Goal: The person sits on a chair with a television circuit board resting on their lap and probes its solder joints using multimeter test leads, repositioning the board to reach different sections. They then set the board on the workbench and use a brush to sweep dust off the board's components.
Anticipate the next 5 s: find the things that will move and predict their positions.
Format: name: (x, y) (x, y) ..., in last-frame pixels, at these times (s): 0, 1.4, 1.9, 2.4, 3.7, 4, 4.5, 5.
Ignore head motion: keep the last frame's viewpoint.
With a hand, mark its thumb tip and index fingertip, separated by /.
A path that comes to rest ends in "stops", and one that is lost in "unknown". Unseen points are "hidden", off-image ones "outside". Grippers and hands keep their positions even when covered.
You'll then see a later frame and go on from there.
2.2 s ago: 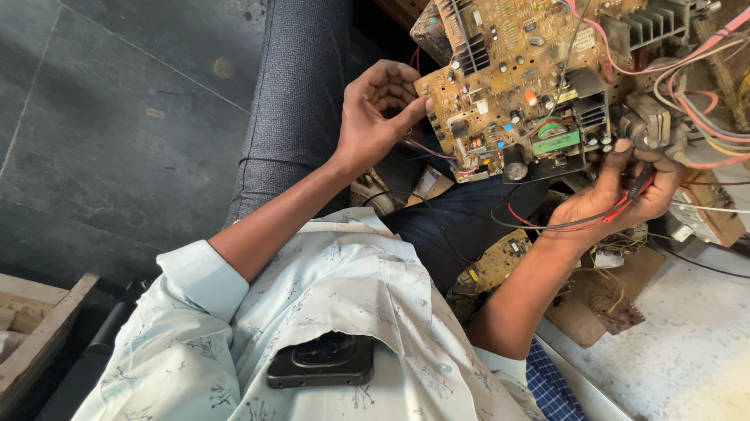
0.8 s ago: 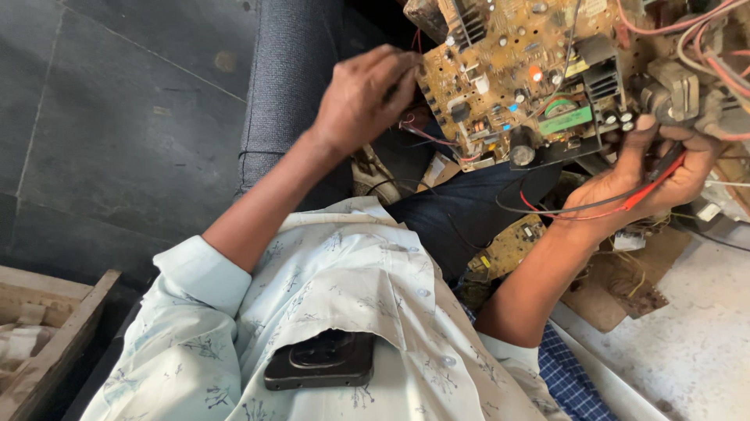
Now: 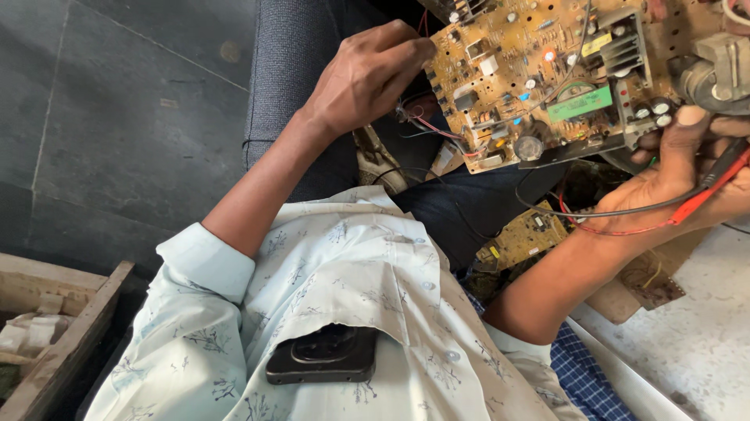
red and black multimeter test leads: (715, 181) (718, 184) (707, 170) (702, 167) stops
left hand: (420, 63)/(428, 46) (419, 49)/(423, 33) (417, 60)/(430, 27) (415, 57)/(430, 32) (408, 49)/(427, 28) (414, 52)/(430, 29) stops
right hand: (693, 105)/(698, 130) (694, 107)/(713, 125) (683, 103)/(699, 126) (682, 100)/(696, 120) (679, 100)/(697, 118) (679, 97)/(701, 114) (677, 103)/(703, 115) (678, 102)/(696, 120)

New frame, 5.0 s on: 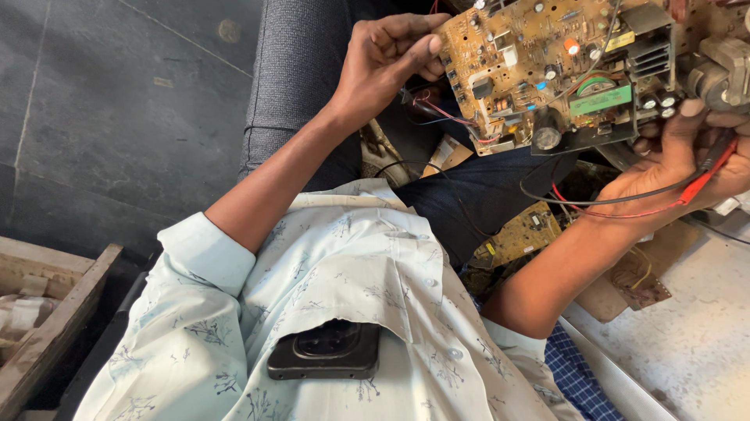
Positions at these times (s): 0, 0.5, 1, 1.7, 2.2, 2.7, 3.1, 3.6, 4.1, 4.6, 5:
yellow-brown television circuit board: (567, 12) (566, 11) (566, 10) (565, 12) (566, 12) outside outside outside outside outside outside
red and black multimeter test leads: (709, 170) (709, 169) (708, 170) (706, 169) (706, 170) (707, 167) (706, 167) (705, 165) (689, 168) (690, 157) (689, 159)
left hand: (435, 43)/(448, 13) (428, 25)/(449, 18) (434, 32)/(452, 9) (443, 55)/(450, 15) (439, 48)/(450, 12) (430, 24)/(455, 5) (425, 29)/(450, 18) (440, 31)/(445, 27) (445, 28)/(437, 33) (435, 30)/(439, 39) (432, 34)/(447, 29)
right hand: (690, 104)/(707, 124) (687, 105)/(705, 122) (688, 101)/(706, 120) (686, 104)/(709, 124) (685, 107)/(705, 122) (689, 102)/(705, 124) (690, 102)/(701, 126) (688, 100)/(702, 123) (678, 98)/(704, 98) (672, 92)/(698, 91) (669, 93)/(704, 89)

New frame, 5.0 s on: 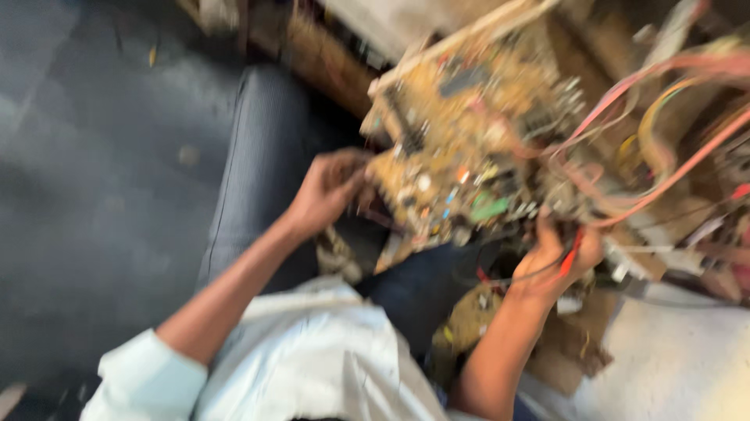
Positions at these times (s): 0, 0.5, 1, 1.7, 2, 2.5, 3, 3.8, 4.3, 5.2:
yellow-brown television circuit board: (469, 133) (466, 133) (465, 132) (466, 132) (465, 134) (464, 142) (457, 153) (458, 151) (455, 153) (455, 161)
red and black multimeter test leads: (570, 250) (574, 249) (565, 246) (574, 250) (573, 252) (575, 255) (573, 260) (579, 265) (566, 257) (555, 249)
left hand: (370, 172)/(381, 167) (365, 170)/(377, 161) (370, 168)/(373, 161) (361, 163)/(376, 159) (366, 166)/(376, 161) (368, 170)/(375, 168) (365, 172)/(374, 169) (364, 169)/(373, 167) (372, 215)/(366, 213) (396, 227)/(391, 228)
right hand: (543, 205)/(563, 201) (544, 210)/(564, 215) (541, 203)/(557, 206) (546, 204)/(566, 213) (546, 207)/(564, 216) (549, 210)/(565, 224) (545, 214)/(565, 223) (549, 219)/(569, 231) (539, 213)/(556, 224) (537, 210)/(550, 220)

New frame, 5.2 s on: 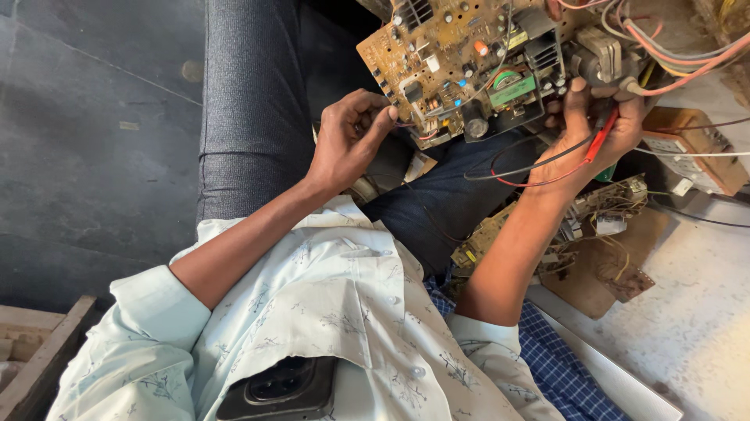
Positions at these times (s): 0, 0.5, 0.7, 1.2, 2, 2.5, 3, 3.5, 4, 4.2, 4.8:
yellow-brown television circuit board: (472, 14) (470, 19) (468, 21) (502, 42) outside (508, 1) (499, 10) (482, 11) (473, 11) (471, 14) (460, 16)
red and black multimeter test leads: (600, 132) (592, 133) (589, 134) (640, 158) (653, 140) (666, 176) (523, 84) (520, 85) (535, 123) (571, 160) (568, 168)
left hand: (395, 111)/(391, 116) (398, 116)/(392, 122) (396, 119)/(390, 125) (428, 164)/(423, 175) (453, 146)/(440, 162) (442, 142)/(435, 153) (435, 137)/(415, 154) (431, 139)/(410, 153) (428, 143)/(416, 155) (428, 145)/(419, 156) (417, 147)/(406, 158)
right hand: (581, 80)/(598, 94) (572, 82)/(589, 97) (568, 84)/(586, 97) (628, 103)/(638, 117) (653, 81)/(646, 91) (651, 122)/(664, 122) (459, 83)/(512, 46) (453, 80)/(506, 52) (477, 107)/(511, 89) (534, 122)/(555, 115) (562, 209)/(559, 130)

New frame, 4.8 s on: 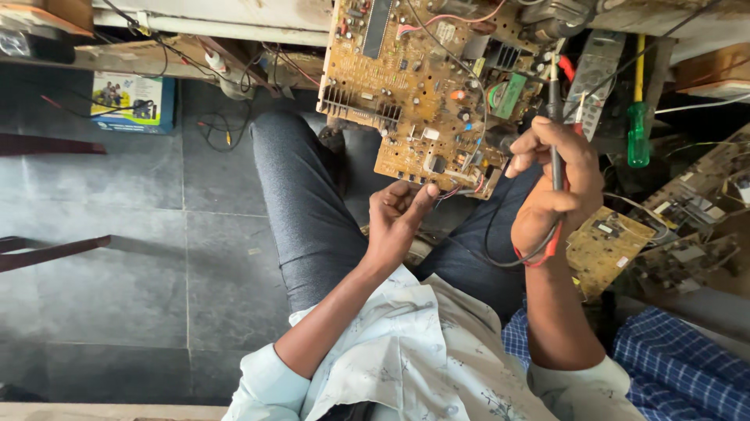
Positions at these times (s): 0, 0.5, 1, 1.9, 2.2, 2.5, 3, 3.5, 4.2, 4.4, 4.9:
yellow-brown television circuit board: (422, 67) (419, 71) (421, 68) (419, 72) (419, 72) (419, 71) (424, 67) (429, 62) stops
red and black multimeter test leads: (564, 158) (558, 170) (560, 177) (553, 185) (540, 166) (519, 124) (515, 110) (511, 168) (466, 159) stops
left hand: (432, 189)/(431, 202) (426, 194)/(423, 208) (432, 199)/(421, 220) (428, 188)/(425, 203) (427, 185)/(424, 200) (429, 181)/(427, 193) (430, 175)/(431, 187) (434, 172)/(433, 182) stops
right hand: (568, 205)/(544, 122) (519, 164)/(556, 139) (523, 169)/(555, 149) (528, 178)/(536, 152) (487, 150)/(531, 120) (453, 138)/(527, 76) (447, 121)/(528, 63) (501, 166)/(513, 128) (447, 134)/(447, 118) stops

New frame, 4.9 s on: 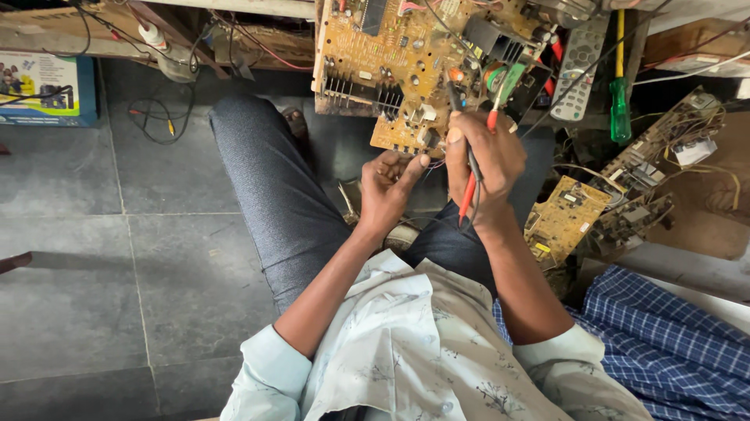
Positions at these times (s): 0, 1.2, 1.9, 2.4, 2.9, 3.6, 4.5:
yellow-brown television circuit board: (421, 48) (418, 49) (427, 36) (438, 21) (425, 16) stops
red and black multimeter test leads: (476, 150) (474, 147) (475, 140) (489, 141) (493, 135) (489, 135) (486, 138)
left hand: (424, 160)/(421, 167) (423, 161)/(418, 170) (425, 154)/(417, 168) (429, 148)/(424, 162) (330, 140)/(336, 135) outside outside
right hand: (455, 128)/(456, 115) (455, 128)/(455, 115) (458, 121)/(457, 108) (470, 111)/(470, 98) (475, 114)/(478, 98) (470, 117)/(472, 102) (468, 114)/(470, 99)

